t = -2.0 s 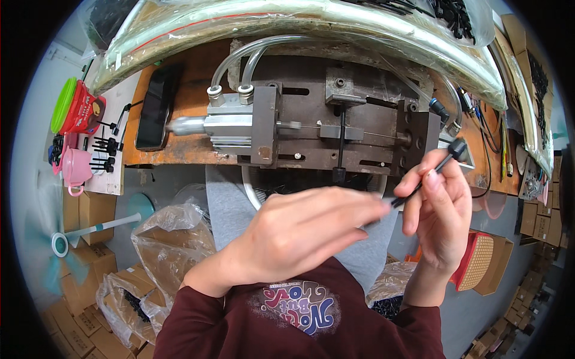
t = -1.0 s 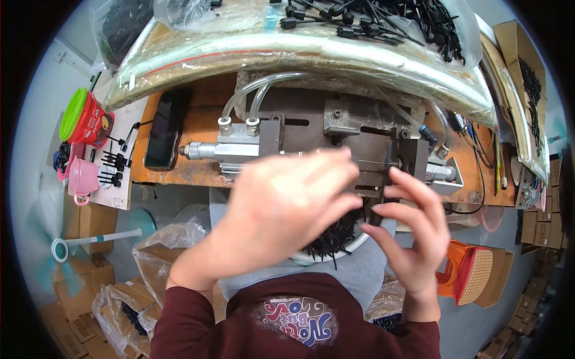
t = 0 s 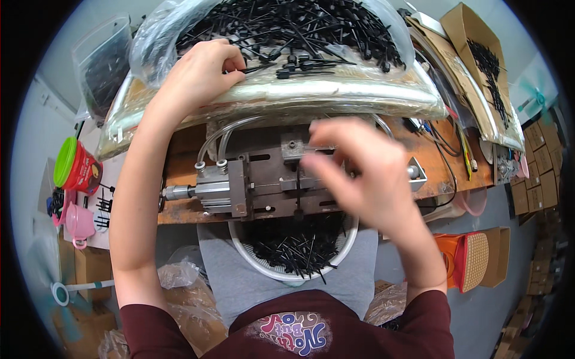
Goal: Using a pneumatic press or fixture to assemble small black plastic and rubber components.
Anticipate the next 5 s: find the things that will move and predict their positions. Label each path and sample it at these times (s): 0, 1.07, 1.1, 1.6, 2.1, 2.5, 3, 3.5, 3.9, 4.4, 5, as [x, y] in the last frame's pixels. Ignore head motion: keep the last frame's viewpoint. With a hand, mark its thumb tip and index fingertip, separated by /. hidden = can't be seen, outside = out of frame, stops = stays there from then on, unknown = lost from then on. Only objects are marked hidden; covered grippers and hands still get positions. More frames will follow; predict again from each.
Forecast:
black plastic stem with cap: [253, 69] [293, 183] [292, 184] [302, 175] [299, 206] hidden hidden hidden hidden hidden hidden
bunch of black plastic stems: hidden [324, 57] [327, 56] [349, 134] [342, 181] [370, 191] [343, 181] [376, 185] [368, 196] [373, 184] [374, 182]
black plastic stem with cap: hidden hidden hidden hidden [311, 222] [300, 175] [298, 194] hidden hidden hidden hidden
black plastic stem with cap: hidden hidden hidden hidden hidden hidden [331, 236] [302, 179] [301, 174] hidden hidden
black plastic stem with cap: hidden hidden hidden hidden hidden hidden hidden hidden hidden [306, 203] [303, 175]
left hand: [238, 71]/[234, 63] [301, 237]/[297, 220] [301, 237]/[297, 221] [305, 225]/[306, 212] [311, 255]/[310, 231] [306, 226]/[306, 212] [319, 258]/[322, 236] [302, 229]/[306, 213] [308, 230]/[311, 203] [305, 253]/[310, 231] [303, 228]/[304, 213]
right hand: [314, 160]/[325, 145] [324, 63]/[320, 48] [326, 62]/[323, 47] [352, 149]/[340, 125] [335, 206]/[327, 191] [358, 199]/[358, 184] [335, 207]/[328, 196] [375, 196]/[375, 183] [390, 196]/[380, 188] [394, 178]/[385, 165] [374, 193]/[374, 177]

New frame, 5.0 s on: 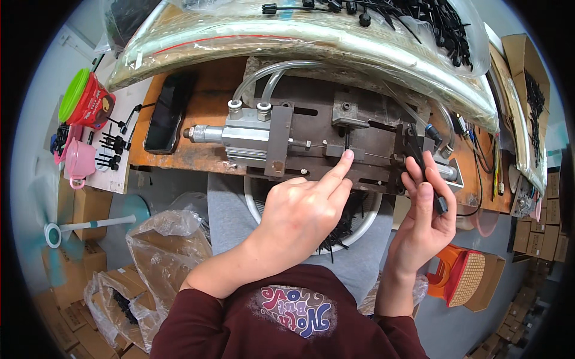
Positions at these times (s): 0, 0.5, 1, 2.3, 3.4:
bunch of black plastic stems: [426, 175] [396, 209] [410, 205] [317, 139] hidden
black plastic stem with cap: hidden [356, 166] [349, 141] hidden hidden
left hand: [333, 203]/[339, 186] [346, 215]/[360, 193] [331, 203]/[339, 185] [306, 185]/[315, 162] [335, 196]/[333, 190]
right hand: [422, 187]/[426, 169] [382, 223]/[385, 177] [385, 225]/[412, 197] outside [349, 13]/[326, 6]

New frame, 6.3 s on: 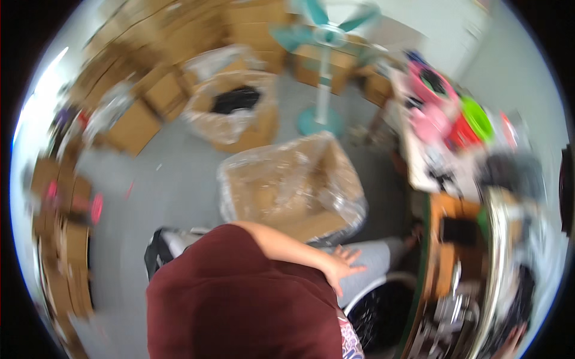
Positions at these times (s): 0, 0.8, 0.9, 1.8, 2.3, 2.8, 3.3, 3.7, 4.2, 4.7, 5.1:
bunch of black plastic stems: hidden outside outside outside outside outside outside outside outside outside [441, 351]
black plastic stem with cap: hidden [430, 357] outside [436, 345] hidden hidden hidden hidden hidden hidden hidden
black plastic stem with cap: hidden hidden hidden outside [437, 347] [434, 348] hidden hidden hidden hidden hidden
black plastic stem with cap: hidden hidden hidden hidden hidden outside [437, 346] [435, 346] hidden hidden hidden
left hand: [336, 296]/[365, 271] [424, 342]/[441, 346] [408, 352]/[425, 354] [404, 354]/[418, 355] [404, 350]/[415, 349] outside [405, 350]/[416, 350] outside [403, 354]/[417, 353] outside [418, 355]/[435, 356]

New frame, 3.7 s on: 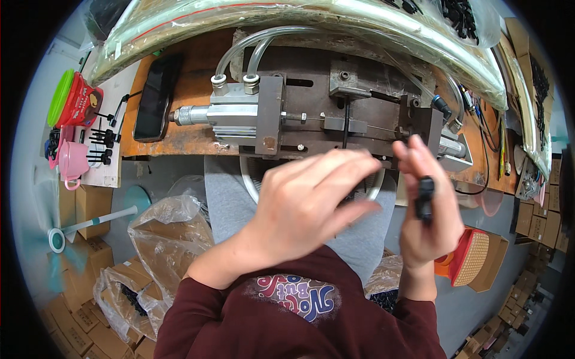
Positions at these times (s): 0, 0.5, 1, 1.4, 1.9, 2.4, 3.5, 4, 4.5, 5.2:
bunch of black plastic stems: [425, 196] [437, 205] [418, 186] [353, 129] [347, 115] [349, 116] hidden hidden hidden hidden
black plastic stem with cap: hidden hidden hidden hidden hidden hidden hidden [410, 182] [345, 122] [349, 117]
left hand: [372, 211]/[374, 170] [346, 197]/[349, 172] [363, 202]/[369, 165] [347, 190]/[358, 157] [342, 180]/[341, 164] [341, 180]/[343, 165] [325, 197]/[345, 180] [335, 185]/[347, 160] [346, 191]/[349, 169] [338, 179]/[344, 163]
right hand: [406, 182]/[411, 149] [404, 186]/[417, 136] [403, 158]/[416, 128] [406, 13]/outside outside outside [448, 130]/[425, 110] [472, 155]/[457, 124] outside outside

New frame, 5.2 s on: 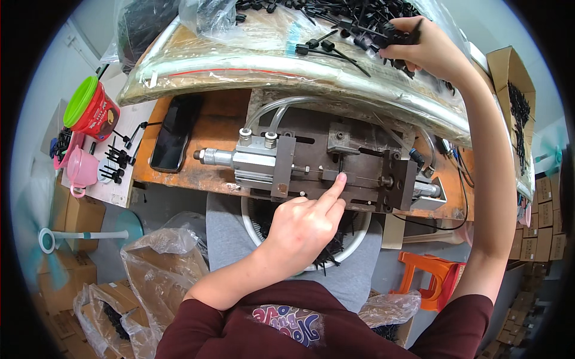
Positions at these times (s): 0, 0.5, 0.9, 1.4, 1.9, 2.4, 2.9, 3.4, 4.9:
bunch of black plastic stems: [395, 38] [435, 55] [407, 157] [439, 199] [382, 225] [403, 227] [397, 226] [411, 222] [413, 238]
black plastic stem with cap: hidden hidden hidden [341, 167] [340, 179] hidden hidden hidden hidden
black plastic stem with cap: hidden hidden hidden hidden [348, 251] [374, 241] [357, 232] [341, 177] hidden
left hand: [330, 220]/[335, 207] [354, 237]/[356, 185] [350, 237]/[368, 214] [330, 222]/[334, 207] [357, 247]/[368, 216] [327, 227]/[336, 210] [342, 243]/[351, 207] [333, 234]/[337, 218] [338, 228]/[343, 205]
right hand: [385, 53]/[387, 36] [438, 49]/[429, 48] [408, 151]/[395, 142] [408, 189]/[420, 175] [376, 220]/[377, 205] [386, 210]/[396, 199] [387, 212]/[390, 199] [397, 197]/[405, 188] [379, 240]/[403, 227]

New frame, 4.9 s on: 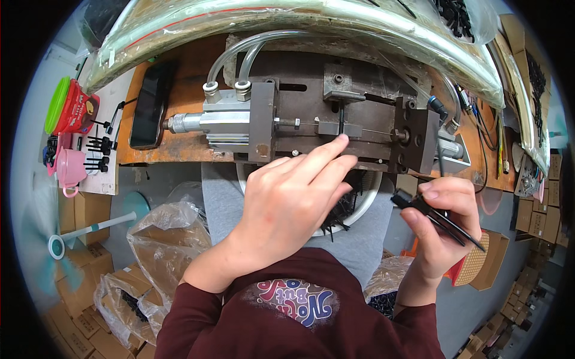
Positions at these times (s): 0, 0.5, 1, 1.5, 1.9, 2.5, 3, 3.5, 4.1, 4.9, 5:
white plastic basket of black parts: [341, 199] [341, 199] [341, 199] [341, 199] [341, 199] [341, 199] [341, 199] [341, 199] [341, 199] [307, 190] [306, 190]
bunch of black plastic stems: [436, 214] [400, 207] [401, 200] [410, 201] [413, 181] [407, 178] [326, 160] [349, 182] [335, 238] hidden hidden
black plastic stem with cap: hidden [395, 220] [340, 131] [343, 121] hidden hidden hidden hidden hidden hidden hidden
black plastic stem with cap: hidden hidden [403, 199] [410, 199] [358, 157] [341, 120] [341, 121] [340, 143] hidden hidden hidden
left hand: [343, 195]/[348, 167] [361, 249]/[378, 217] [335, 201]/[340, 178] [340, 192]/[342, 171] [336, 215]/[350, 196] [331, 183]/[337, 164] [309, 216]/[317, 196] [312, 232]/[329, 221] [318, 260]/[330, 248] [246, 167]/[236, 141] [247, 166]/[237, 140]
right hand: [394, 212]/[424, 199] [369, 243]/[380, 205] [391, 212]/[391, 193] [391, 208]/[405, 197] [413, 185]/[400, 166] [382, 224]/[403, 197] [343, 182]/[343, 168] [332, 192]/[330, 179] [366, 207]/[350, 202] [300, 183]/[329, 145] [303, 183]/[329, 143]

